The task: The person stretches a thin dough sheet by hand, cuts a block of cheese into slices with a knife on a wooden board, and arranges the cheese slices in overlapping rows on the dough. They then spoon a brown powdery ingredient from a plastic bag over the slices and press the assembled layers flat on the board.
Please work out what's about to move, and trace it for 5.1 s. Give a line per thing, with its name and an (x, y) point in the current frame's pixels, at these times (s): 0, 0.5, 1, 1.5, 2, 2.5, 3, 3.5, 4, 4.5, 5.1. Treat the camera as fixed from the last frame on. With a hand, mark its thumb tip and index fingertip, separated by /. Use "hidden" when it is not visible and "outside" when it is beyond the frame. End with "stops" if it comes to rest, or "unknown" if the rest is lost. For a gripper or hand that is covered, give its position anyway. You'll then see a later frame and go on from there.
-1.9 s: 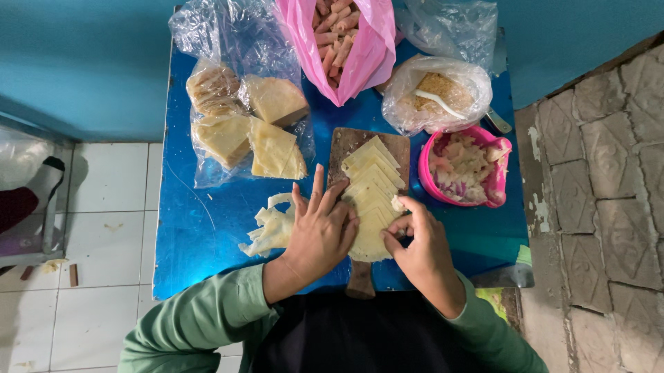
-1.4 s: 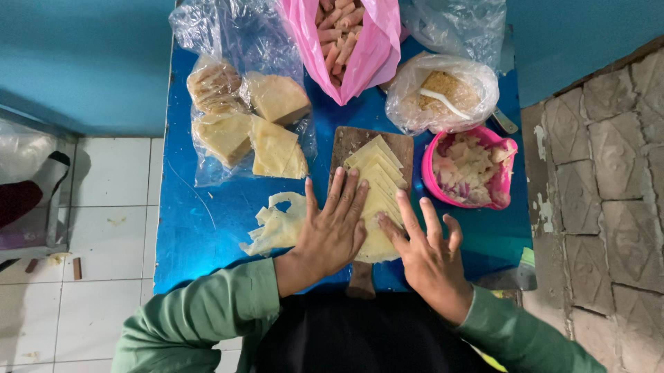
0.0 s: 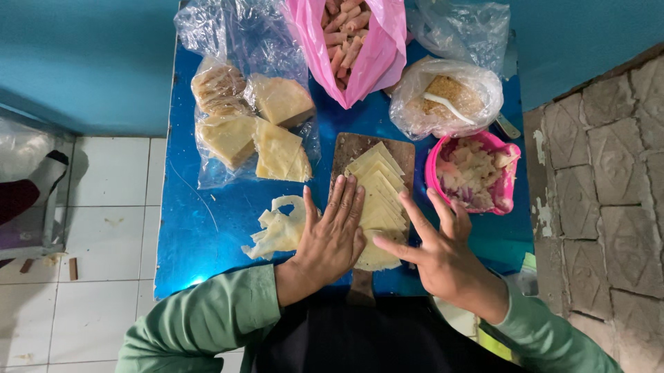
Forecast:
right hand: (422, 248)/(379, 241) (412, 209)/(366, 197) (408, 188)/(368, 166) (421, 182)/(391, 152) (393, 189)/(366, 161) (425, 177)/(379, 157) (421, 161)/(387, 136) (419, 157)/(387, 130) (421, 258)/(381, 252) (430, 205)/(392, 178) (412, 222)/(372, 202)

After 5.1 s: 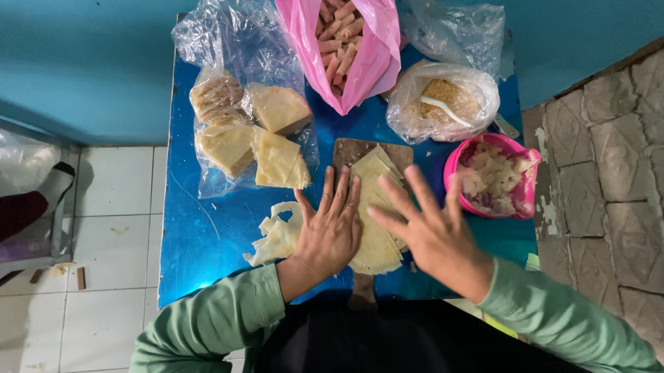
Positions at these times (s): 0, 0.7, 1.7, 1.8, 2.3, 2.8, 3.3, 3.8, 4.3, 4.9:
white plastic spoon: (444, 108) (444, 108) (444, 108) (444, 108) (447, 107) (444, 90) (460, 90) (469, 110) (403, 220) (397, 234)
left hand: (356, 220)/(354, 178) (355, 219)/(352, 177) (353, 212)/(351, 170) (353, 211)/(350, 169) (354, 196)/(350, 157) (369, 198)/(351, 166) (356, 55)/(353, 41) (385, 77)/(387, 62) (354, 235)/(342, 227) (356, 239)/(349, 229)
right hand: (413, 225)/(372, 206) (405, 181)/(369, 157) (413, 238)/(382, 211) (415, 241)/(389, 211) (457, 122)/(454, 111) (440, 88)/(436, 82) (472, 65)/(462, 64) (493, 101)/(482, 100) (436, 222)/(428, 214) (432, 248)/(421, 238)

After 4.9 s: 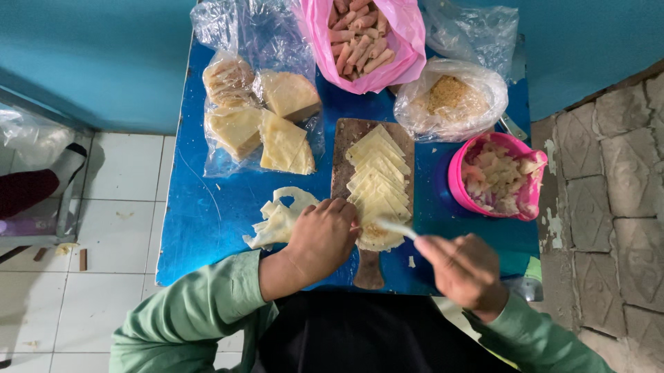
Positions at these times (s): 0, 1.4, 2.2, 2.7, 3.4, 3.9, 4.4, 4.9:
white plastic spoon: (398, 229) (462, 105) stops
thin wedge-shaped dough wrapper: (377, 230) (381, 235) (379, 233) (381, 227) (380, 222) (379, 219) (378, 217) (376, 201)
left hand: (357, 233)/(351, 222) (370, 241)/(372, 235) (377, 263)/(373, 235) (365, 237)/(367, 231) (366, 230)/(368, 227) (365, 232)/(371, 224) (364, 228)/(372, 218) (372, 221)/(368, 200)
right hand: (433, 245)/(422, 234) (395, 250)/(400, 238) (385, 248)/(386, 236) (387, 239)/(395, 234) (388, 232)/(392, 227) (395, 231)/(387, 223) (389, 225)/(385, 219) (395, 221)/(384, 198)

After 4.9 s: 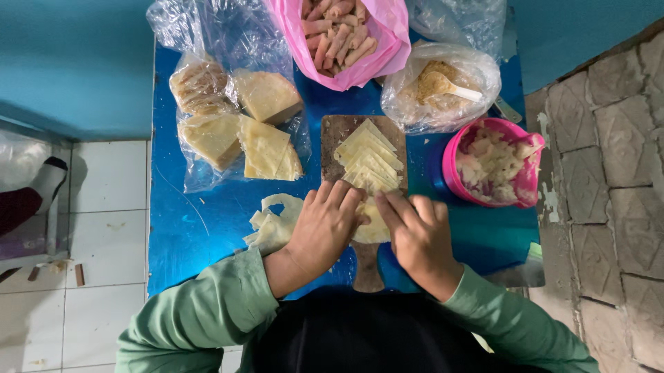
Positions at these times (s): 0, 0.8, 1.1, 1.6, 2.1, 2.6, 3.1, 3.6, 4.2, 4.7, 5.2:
white plastic spoon: (451, 89) (453, 87) (453, 81) (451, 79) (433, 164) (397, 227) (441, 85) stops
torn dough sheet: (273, 224) (273, 224) (273, 224) (273, 224) (273, 224) (293, 224) (309, 226) (339, 221) (232, 229) (259, 219) (259, 219)
thin wedge-shaped dough wrapper: (369, 198) (330, 89) (332, 24) stops
small torn dough patch: hidden hidden hidden hidden hidden hidden hidden (364, 219) (390, 227) (380, 223) (407, 225)
left hand: (367, 218)/(361, 197) (341, 95)/(341, 93) (347, 71)/(342, 25) (351, 223)/(345, 205) (356, 222)/(351, 208) (295, 212)/(284, 206) (308, 207)/(315, 208) (350, 221)/(362, 220) (333, 252)/(308, 192) (369, 225)/(371, 217) (317, 219)/(325, 213)
right hand: (390, 217)/(377, 194) (466, 115)/(470, 92) (462, 86)/(472, 77) (471, 65)/(466, 65) (471, 163)/(464, 162) (432, 252)/(425, 245) (417, 136)/(420, 100) (371, 234)/(367, 235) (402, 234)/(397, 234) (392, 223)/(390, 214) (414, 218)/(405, 210)

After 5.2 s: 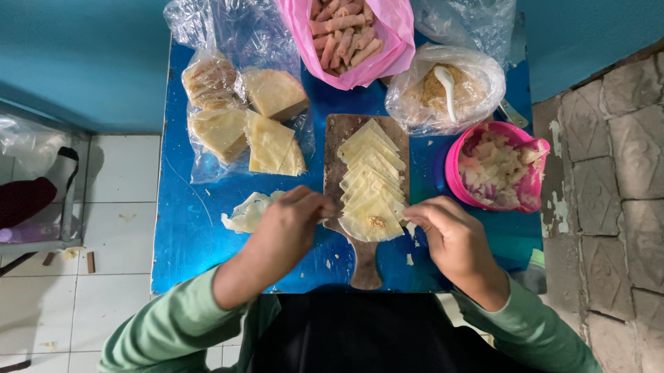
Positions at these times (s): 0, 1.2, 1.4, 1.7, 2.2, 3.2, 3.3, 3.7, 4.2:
small torn dough patch: (409, 225) (376, 234) (376, 234) (376, 234) hidden hidden hidden hidden hidden
left hand: (320, 215)/(327, 210) (361, 236)/(352, 224) (360, 238)/(354, 223) (362, 237)/(361, 225) (360, 222)/(361, 213) (354, 222)/(345, 207) (353, 223)/(344, 210) (350, 223)/(343, 214) (351, 222)/(343, 216)
right hand: (416, 219)/(407, 211) (481, 219)/(489, 198) (483, 212)/(488, 199) (481, 214)/(490, 203) (391, 241)/(401, 223) (415, 243)/(390, 214) (417, 245)/(389, 216) (404, 239)/(394, 215) (426, 250)/(400, 222)

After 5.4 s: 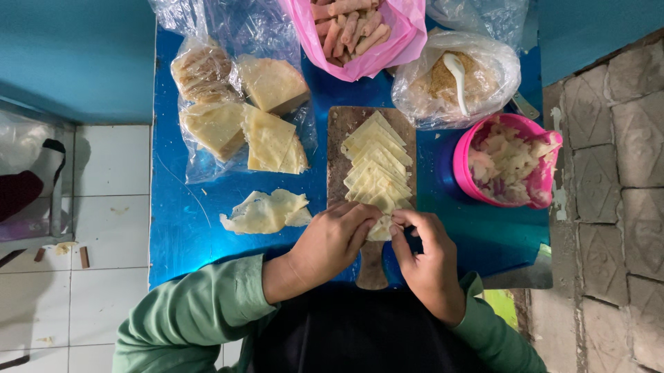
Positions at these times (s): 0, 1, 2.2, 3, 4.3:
thin wedge-shaped dough wrapper: (382, 220) (377, 220) (381, 210) (381, 202) (377, 190)
left hand: (369, 225)/(376, 215) (363, 236)/(376, 220) (372, 220)/(376, 203) (368, 210)/(371, 205) (366, 207)/(374, 181)
right hand: (392, 229)/(398, 210) (385, 225)/(388, 214) (388, 220)/(392, 213) (388, 213)/(391, 208) (395, 212)/(383, 187)

